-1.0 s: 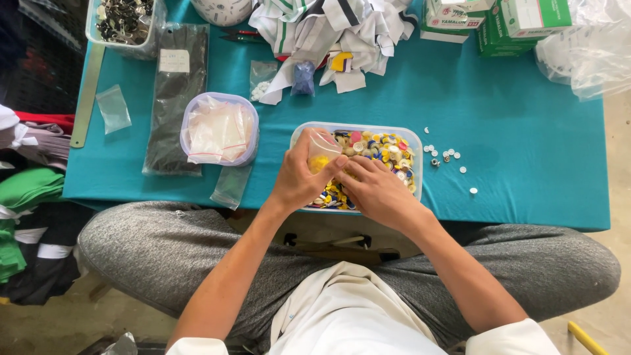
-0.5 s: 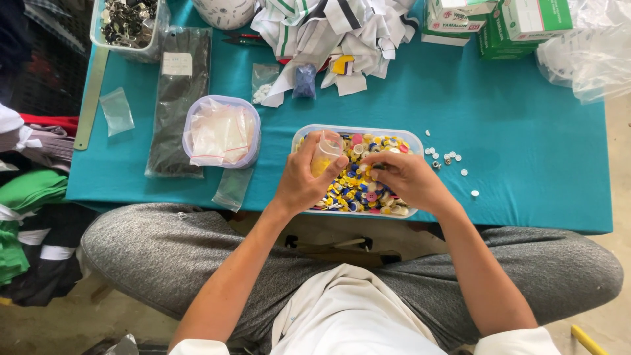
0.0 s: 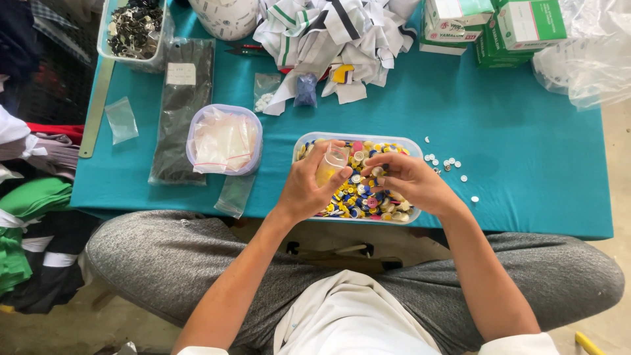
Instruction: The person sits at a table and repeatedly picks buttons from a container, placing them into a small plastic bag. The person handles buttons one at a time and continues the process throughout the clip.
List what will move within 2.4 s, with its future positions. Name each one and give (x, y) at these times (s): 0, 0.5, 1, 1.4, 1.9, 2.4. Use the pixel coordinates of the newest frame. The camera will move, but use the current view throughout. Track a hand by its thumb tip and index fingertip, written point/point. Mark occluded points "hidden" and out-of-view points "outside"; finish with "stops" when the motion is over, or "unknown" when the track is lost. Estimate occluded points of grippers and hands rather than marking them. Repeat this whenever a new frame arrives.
small clear plastic bag of yellow buttons: (331, 166) (338, 171) (351, 184) (346, 177) stops
left hand: (352, 170)/(346, 145) (358, 176)/(354, 149) (362, 194)/(359, 167) (360, 186)/(357, 164) stops
right hand: (379, 182)/(364, 161) (378, 171)/(374, 164) (373, 179)/(370, 170) (386, 167)/(374, 155) (389, 162)/(379, 152) (379, 169)/(374, 159)

